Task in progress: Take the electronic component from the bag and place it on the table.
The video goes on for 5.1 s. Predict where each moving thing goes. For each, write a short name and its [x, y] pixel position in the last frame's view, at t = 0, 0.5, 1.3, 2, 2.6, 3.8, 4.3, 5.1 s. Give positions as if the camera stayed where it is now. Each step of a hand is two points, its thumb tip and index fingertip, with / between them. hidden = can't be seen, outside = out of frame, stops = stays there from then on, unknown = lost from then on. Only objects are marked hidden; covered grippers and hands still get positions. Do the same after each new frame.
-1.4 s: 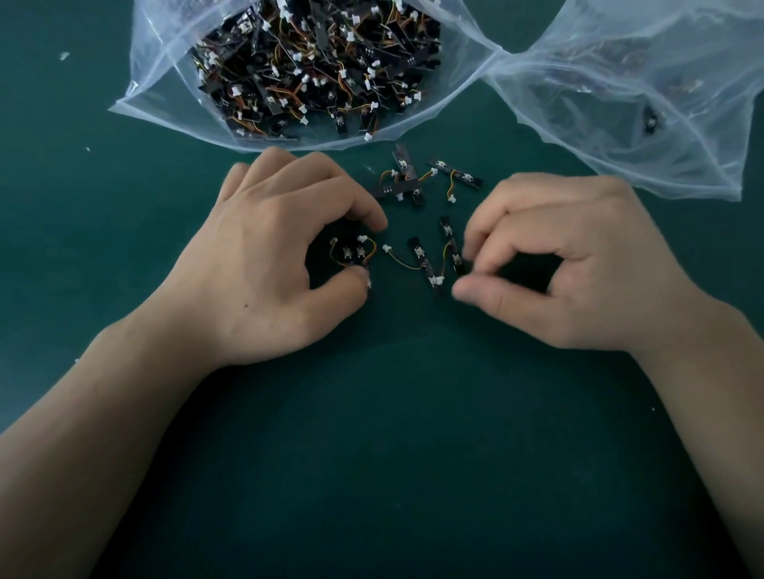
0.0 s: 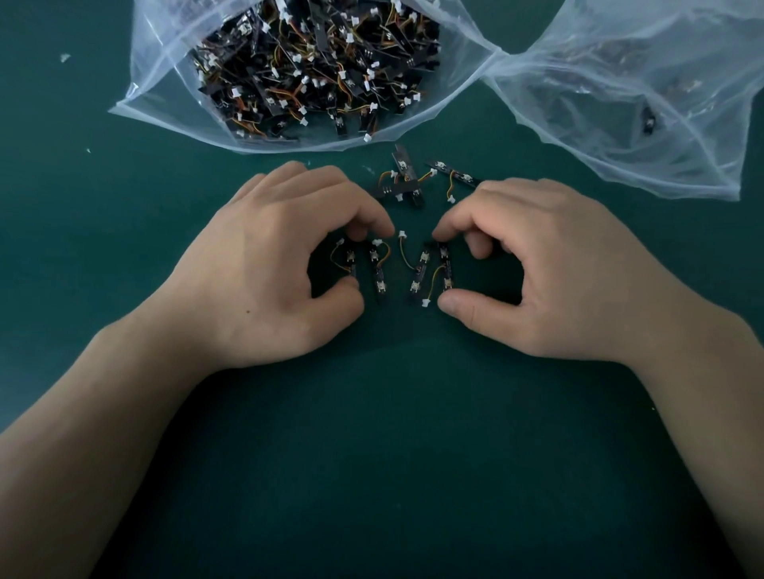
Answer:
black circuit strip with orange wire: [352, 264] [351, 269] [350, 272] [351, 281] [351, 281] [350, 273] [341, 276] [342, 286]
black circuit strip with orange wire: [377, 271] [376, 267] [364, 274] [365, 279] [365, 279] [364, 273] [366, 280] [366, 283]
black circuit strip with orange wire: [420, 272] [404, 284] [404, 284] [404, 284] [404, 284] [404, 284] [404, 284] [401, 276]
black circuit strip with orange wire: [446, 269] [441, 265] [430, 269] stops
black circuit strip with orange wire: [455, 174] [455, 174] [455, 174] [479, 216] [465, 253] [468, 262] [472, 264] [466, 248]
left hand: [350, 281]/[386, 236] [385, 285]/[385, 246] [365, 290]/[377, 253] [393, 282]/[384, 241] [429, 336]/[399, 244] [348, 283]/[390, 227] [352, 282]/[393, 228] [419, 302]/[401, 242]
right hand: [442, 296]/[440, 244] [434, 286]/[421, 223] [473, 202]/[469, 158] [484, 226]/[468, 207] [454, 264]/[457, 242] [453, 321]/[440, 223] [463, 312]/[457, 247] [448, 290]/[462, 225]

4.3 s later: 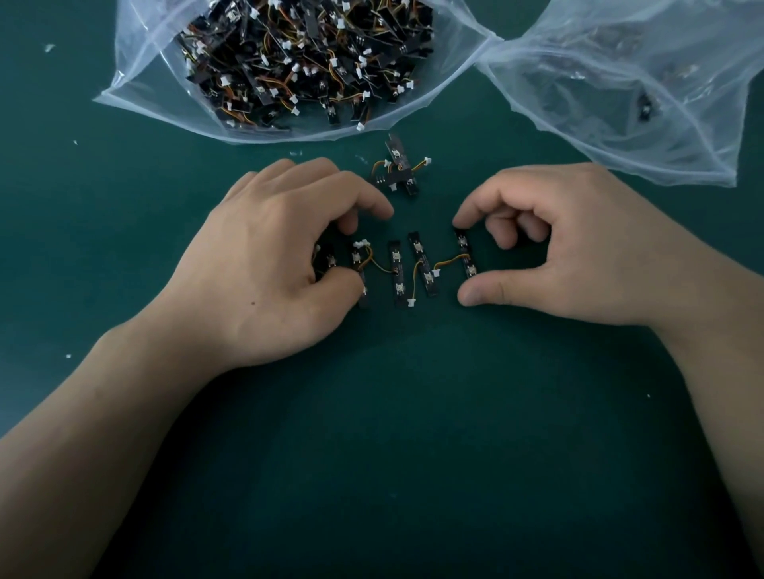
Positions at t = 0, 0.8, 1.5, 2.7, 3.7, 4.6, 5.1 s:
black circuit strip with orange wire: [333, 267] [338, 285] stops
black circuit strip with orange wire: [466, 253] [459, 237] [452, 240] stops
black circuit strip with orange wire: [392, 178] [392, 178] [392, 178] [392, 178] [382, 169] [348, 165] [341, 171]
black circuit strip with orange wire: [401, 162] [401, 162] [401, 162] [401, 162] [401, 162] [395, 137] [388, 148]
left hand: [344, 273]/[386, 218] [413, 293]/[394, 232] [410, 290]/[390, 228] [379, 271]/[390, 231] [353, 194]/[369, 181] [316, 182]/[336, 162] [317, 179]/[343, 183]
right hand: [457, 302]/[451, 237] [442, 280]/[456, 214] [439, 279]/[445, 219] [443, 279]/[436, 218] [465, 147]/[449, 145] [415, 147]/[419, 155] [416, 151]/[417, 158]

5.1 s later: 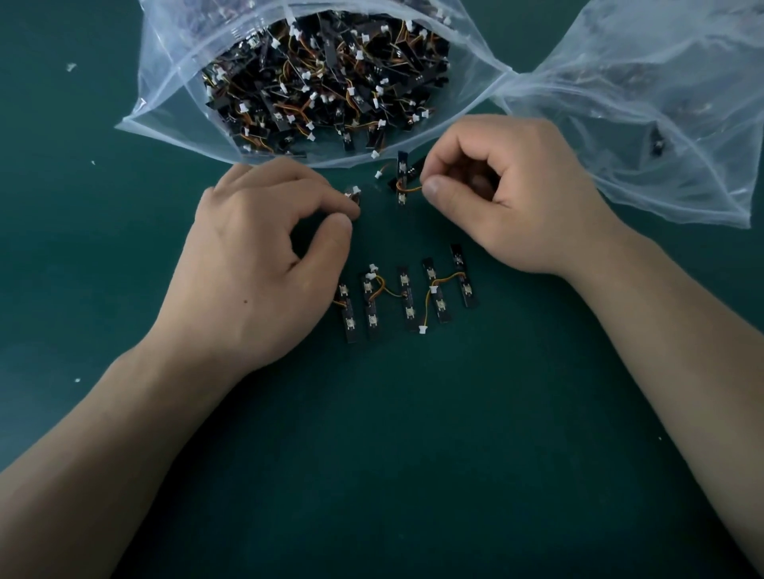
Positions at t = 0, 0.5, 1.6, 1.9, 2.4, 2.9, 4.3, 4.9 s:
black circuit strip with orange wire: [355, 201] [337, 221] [328, 220] [327, 220] [334, 219] [331, 221] stops
black circuit strip with orange wire: [402, 180] [414, 210] [381, 223] [371, 224] [369, 222] [356, 230] stops
left hand: [331, 209]/[356, 211] [326, 218]/[340, 186] [324, 234]/[342, 181] [325, 234]/[341, 184] [334, 238]/[354, 188] [337, 237]/[351, 184] [334, 229]/[348, 171] [346, 240]/[363, 193]
right hand: [429, 181]/[429, 188] [443, 202]/[443, 209] [428, 212]/[420, 214] [405, 224]/[401, 227] [393, 220]/[392, 221] [380, 223]/[375, 224] [432, 151]/[415, 152] [420, 180]/[421, 177]

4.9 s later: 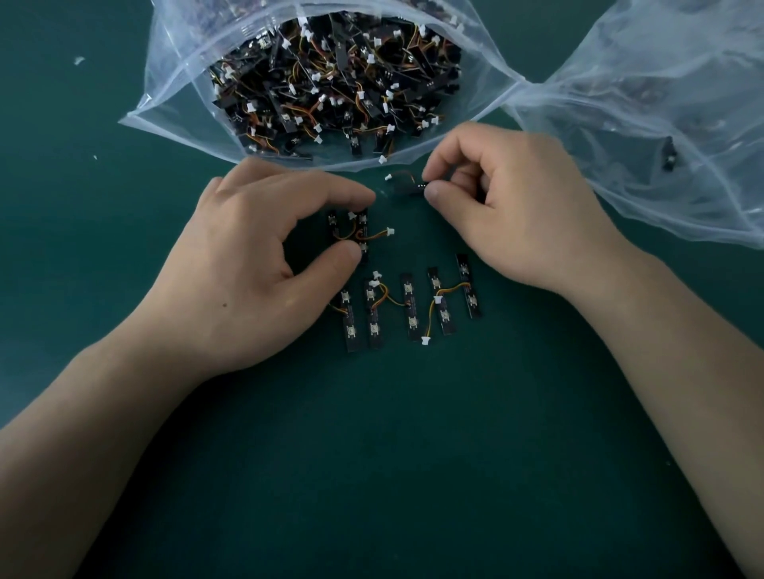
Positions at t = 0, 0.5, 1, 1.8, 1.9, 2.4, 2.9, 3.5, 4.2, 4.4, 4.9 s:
black circuit strip with orange wire: [423, 187] [429, 206] [400, 228] stops
left hand: [353, 245]/[372, 197] [352, 242]/[372, 197] [347, 241]/[373, 196] [348, 244]/[373, 198] [346, 246]/[375, 199] [335, 235]/[366, 189] [336, 231]/[363, 187] [336, 228]/[360, 185] [337, 226]/[361, 185] [339, 229]/[363, 186] [343, 231]/[369, 186]
right hand: [430, 187]/[431, 184] [430, 209]/[434, 203] [424, 215]/[404, 211] [416, 210]/[398, 190] [416, 209]/[396, 198] [424, 181]/[417, 136] [415, 183]/[417, 134] [421, 173]/[419, 133] [421, 189]/[422, 120] [411, 191]/[419, 125] [414, 194]/[429, 140]

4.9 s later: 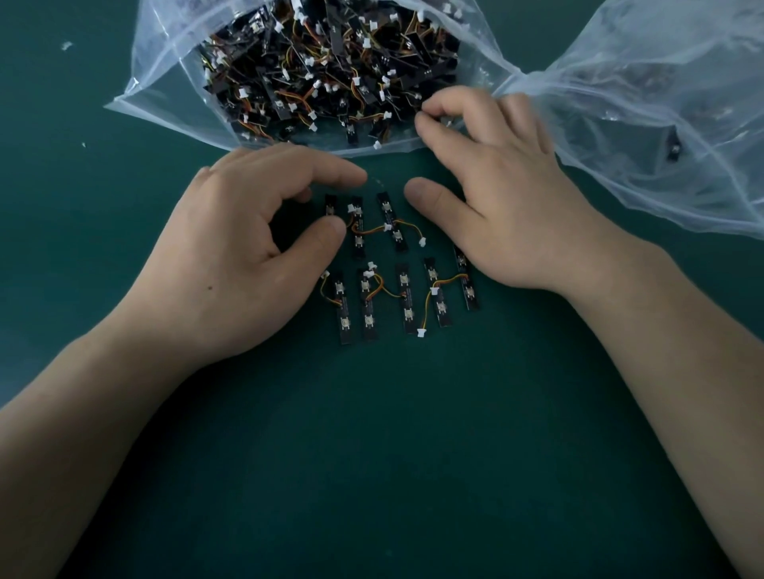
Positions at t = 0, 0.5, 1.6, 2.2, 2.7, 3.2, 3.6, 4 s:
black circuit strip with orange wire: hidden [434, 121] [434, 132] [434, 155] [438, 175] stops
black circuit strip with orange wire: hidden hidden hidden hidden hidden hidden [478, 129] [484, 181]
right hand: [410, 183]/[426, 128] [453, 137]/[444, 115] [438, 143]/[430, 130] [432, 157]/[416, 128] [416, 173]/[409, 122] [444, 138]/[429, 108] [492, 123]/[491, 113] [525, 191]/[491, 175]

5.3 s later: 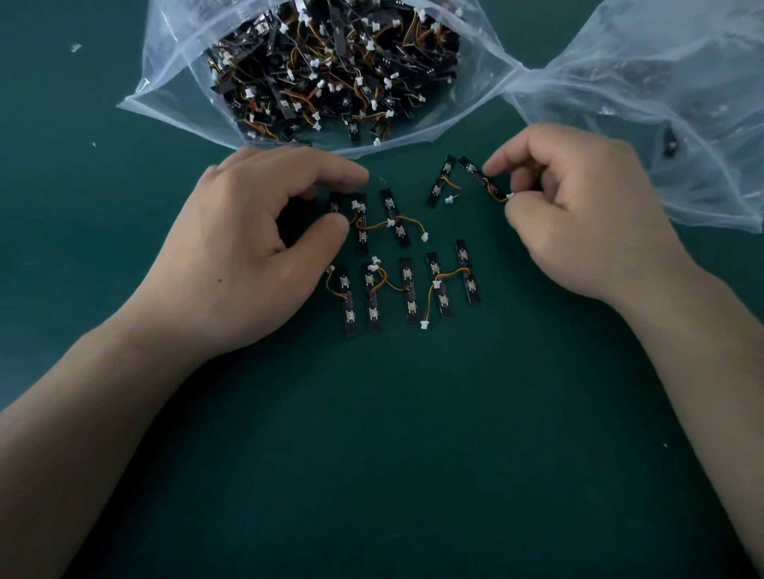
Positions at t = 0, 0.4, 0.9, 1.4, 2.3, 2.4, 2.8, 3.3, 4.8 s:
black circuit strip with orange wire: [442, 180] [442, 180] [442, 180] [442, 180] [507, 170] [504, 184] stops
black circuit strip with orange wire: [481, 178] [481, 188] [480, 189] [438, 136] [441, 198] [441, 198] [447, 180] [451, 184] [429, 213]
right hand: [525, 199]/[485, 177] [513, 164]/[482, 143] [493, 192]/[498, 195] [459, 157]/[431, 145] [477, 156]/[460, 143] [472, 164]/[458, 151] [454, 183]/[455, 176] [458, 175]/[453, 166] [433, 213]/[435, 201]

